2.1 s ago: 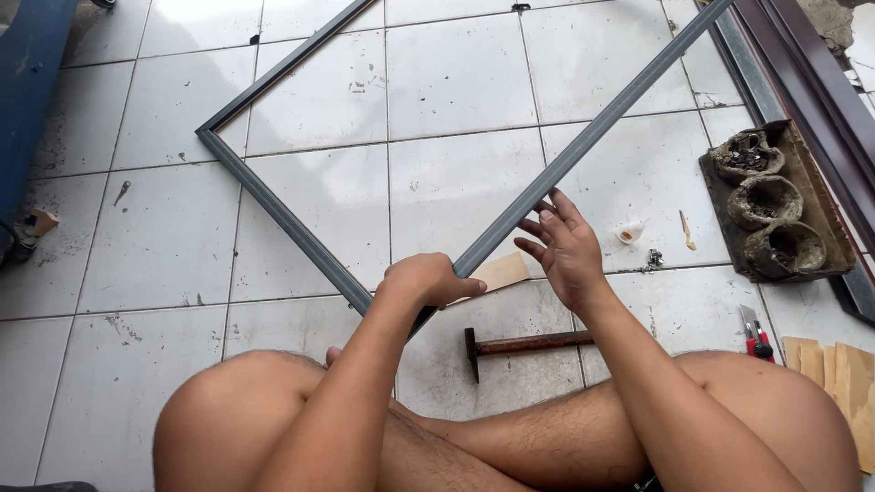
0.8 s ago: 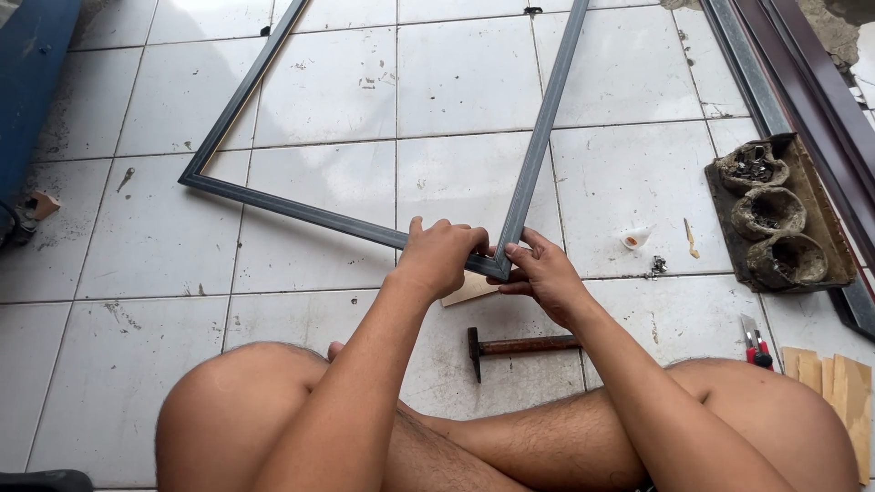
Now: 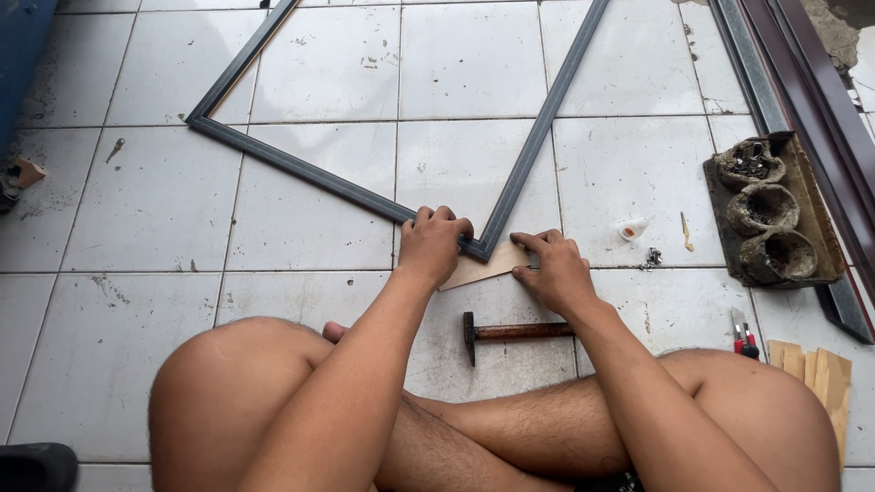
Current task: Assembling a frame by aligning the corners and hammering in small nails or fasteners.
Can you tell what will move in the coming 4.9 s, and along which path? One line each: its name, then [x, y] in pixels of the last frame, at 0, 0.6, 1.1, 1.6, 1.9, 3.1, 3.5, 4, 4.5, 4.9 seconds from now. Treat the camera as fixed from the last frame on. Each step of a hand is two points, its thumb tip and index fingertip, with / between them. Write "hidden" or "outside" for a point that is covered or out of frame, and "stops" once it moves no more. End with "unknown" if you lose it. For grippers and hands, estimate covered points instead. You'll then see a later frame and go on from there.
small metal fastener: hidden hidden hidden hidden [642, 264] [484, 248] stops
left hand: [452, 248]/[465, 238] [455, 252]/[471, 244] [463, 259]/[473, 249] [468, 259]/[475, 246] [468, 258]/[474, 246] [467, 244]/[445, 210] stops
right hand: [520, 269]/[516, 237] [518, 268]/[518, 233] [644, 267]/[640, 260] [651, 274]/[650, 265] [648, 269]/[649, 266] [493, 246]/[485, 239] [490, 251]/[484, 245] [482, 254]/[481, 246] [490, 248]/[485, 242] [490, 248]/[484, 242]

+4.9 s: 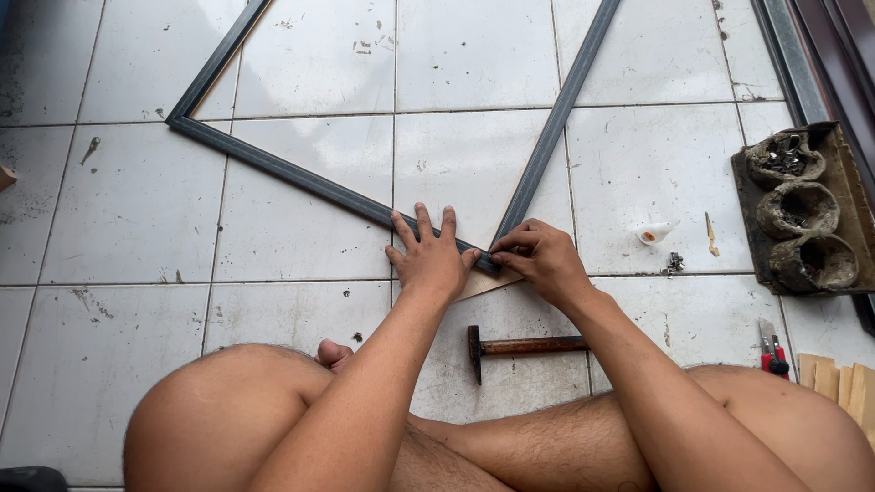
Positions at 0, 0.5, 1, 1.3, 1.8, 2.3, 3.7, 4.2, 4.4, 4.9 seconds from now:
wooden-handled hammer: [532, 344] [532, 344] [532, 344] [532, 344] [532, 344] [532, 344] [532, 344] [548, 345] [550, 314] [551, 287]
left hand: [472, 251]/[448, 213] [474, 250]/[448, 213] [472, 251]/[446, 213] [471, 251]/[447, 213] [472, 251]/[448, 213] [473, 251]/[447, 213] [473, 249]/[447, 213] [473, 255]/[443, 211] [473, 256]/[437, 210] [473, 258]/[430, 207]
right hand: [497, 255]/[491, 248] [497, 258]/[491, 245] [499, 252]/[495, 245] [499, 257]/[494, 248] [498, 256]/[493, 247] [498, 257]/[493, 249] [497, 249]/[497, 237] [498, 360]/[503, 331] [513, 317]/[527, 304] [527, 274]/[518, 243]

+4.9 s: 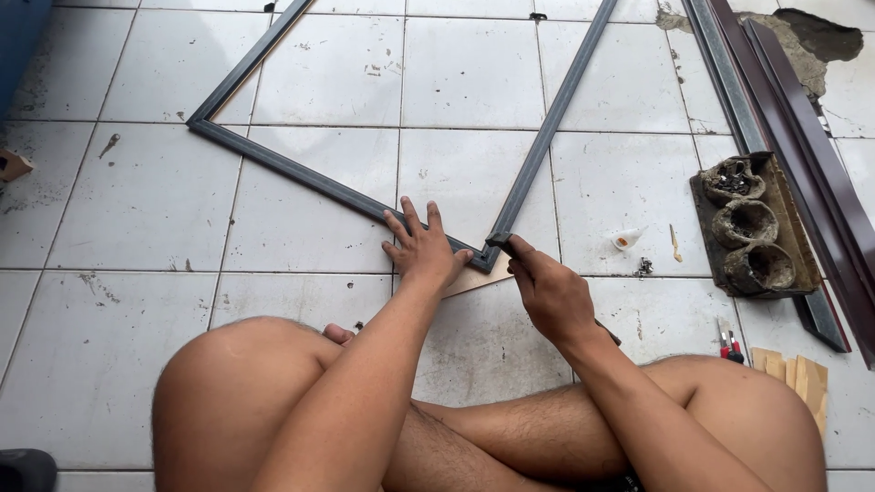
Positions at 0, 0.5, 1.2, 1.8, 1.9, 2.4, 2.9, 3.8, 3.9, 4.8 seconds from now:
wooden-handled hammer: [539, 277] [526, 259] [525, 246] [531, 286] [526, 255] [528, 290] [525, 290] [555, 316] stops
small metal fastener: hidden hidden hidden hidden hidden hidden hidden hidden [643, 272] [492, 241]
right hand: [518, 264]/[510, 238] [517, 258]/[512, 227] [520, 247]/[520, 212] [504, 265]/[494, 243] [515, 248]/[514, 220] [505, 272]/[502, 249] [511, 293]/[504, 270] [647, 277]/[653, 277] [647, 276]/[651, 276] [497, 239]/[494, 232]

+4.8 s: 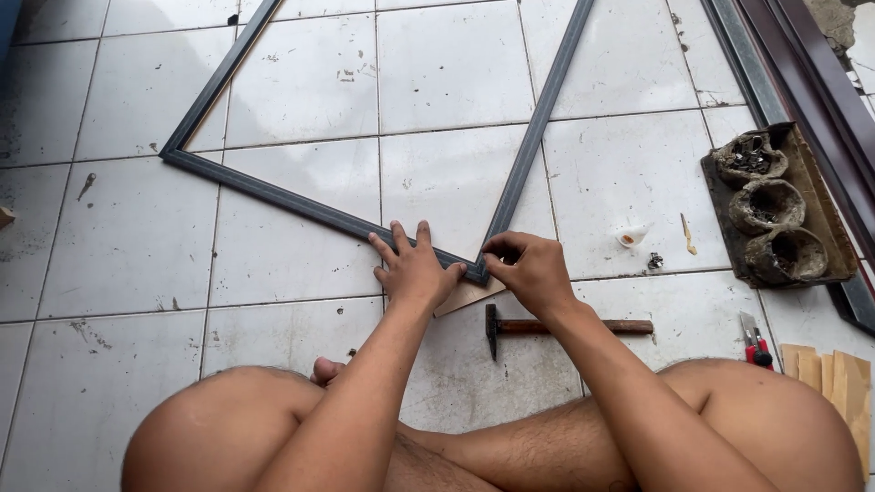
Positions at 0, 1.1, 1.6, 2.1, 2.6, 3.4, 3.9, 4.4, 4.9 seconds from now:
wooden-handled hammer: [561, 327] [561, 327] [561, 327] [557, 308] [545, 299] [530, 280] [532, 295] [542, 312] [540, 309]
small metal fastener: [483, 257] [478, 271] [478, 275] [478, 275] hidden hidden hidden hidden hidden
right hand: [489, 253]/[485, 246] [490, 271]/[479, 236] [498, 250]/[502, 228] [509, 327]/[512, 305] [507, 282]/[497, 256] [510, 277]/[503, 251] [499, 285]/[493, 258] [497, 294]/[489, 273] [501, 289]/[499, 271]

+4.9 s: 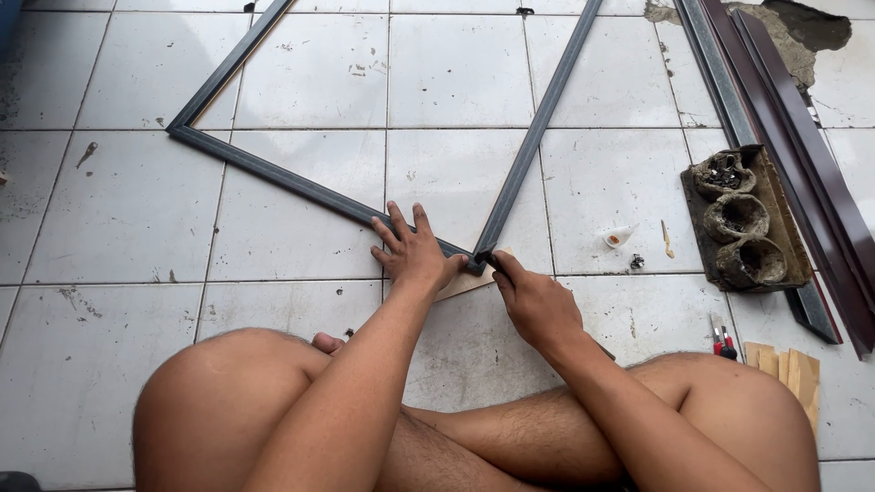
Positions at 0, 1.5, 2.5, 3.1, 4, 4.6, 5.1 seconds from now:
dark gray picture frame: [320, 194] [320, 194] [366, 202] [444, 200] [540, 134] [554, 137] [572, 138]
wooden-handled hammer: [533, 299] [534, 323] stops
thin flat wood piece: [466, 282] [466, 282] [466, 282] [466, 282] [466, 282] [466, 282] [484, 272]
left hand: [464, 262]/[416, 209] [391, 313]/[393, 302] [389, 224]/[357, 190] [359, 237]/[358, 209] [421, 233]/[412, 218] [438, 286]/[444, 241] [459, 298]/[469, 249]
right hand: [500, 276]/[497, 260] [630, 346]/[630, 332] [477, 222]/[449, 199] [542, 175]/[524, 160] [508, 178]/[490, 193] [528, 285]/[532, 251] [502, 281]/[511, 250]

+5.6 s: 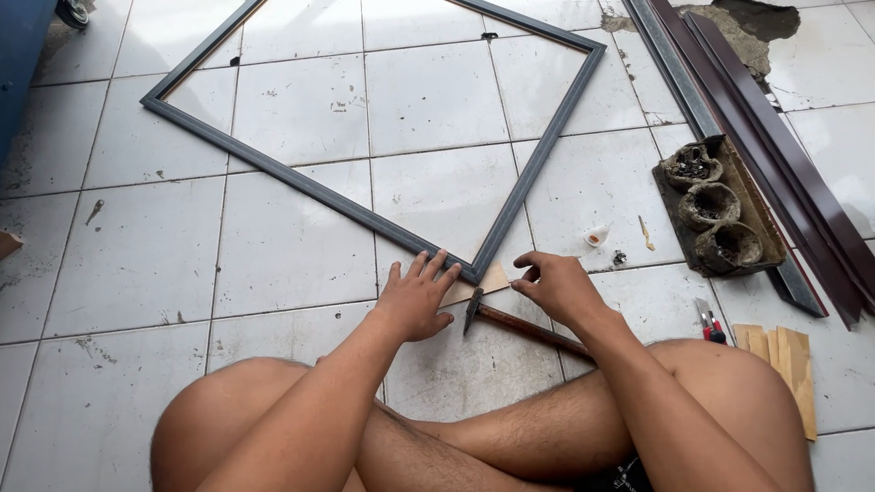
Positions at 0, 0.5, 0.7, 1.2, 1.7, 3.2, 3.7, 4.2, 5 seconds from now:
small metal fastener: hidden hidden [605, 269] [548, 263] [473, 260] stops
left hand: [451, 317]/[458, 268] [451, 318]/[463, 274] [449, 322]/[463, 274] [452, 326]/[471, 278] stops
right hand: [517, 286]/[520, 266] [617, 281]/[616, 273] [615, 270]/[617, 265] [550, 275]/[552, 267] [482, 263]/[476, 251] [467, 267]/[468, 262] [477, 260]/[474, 254] stops

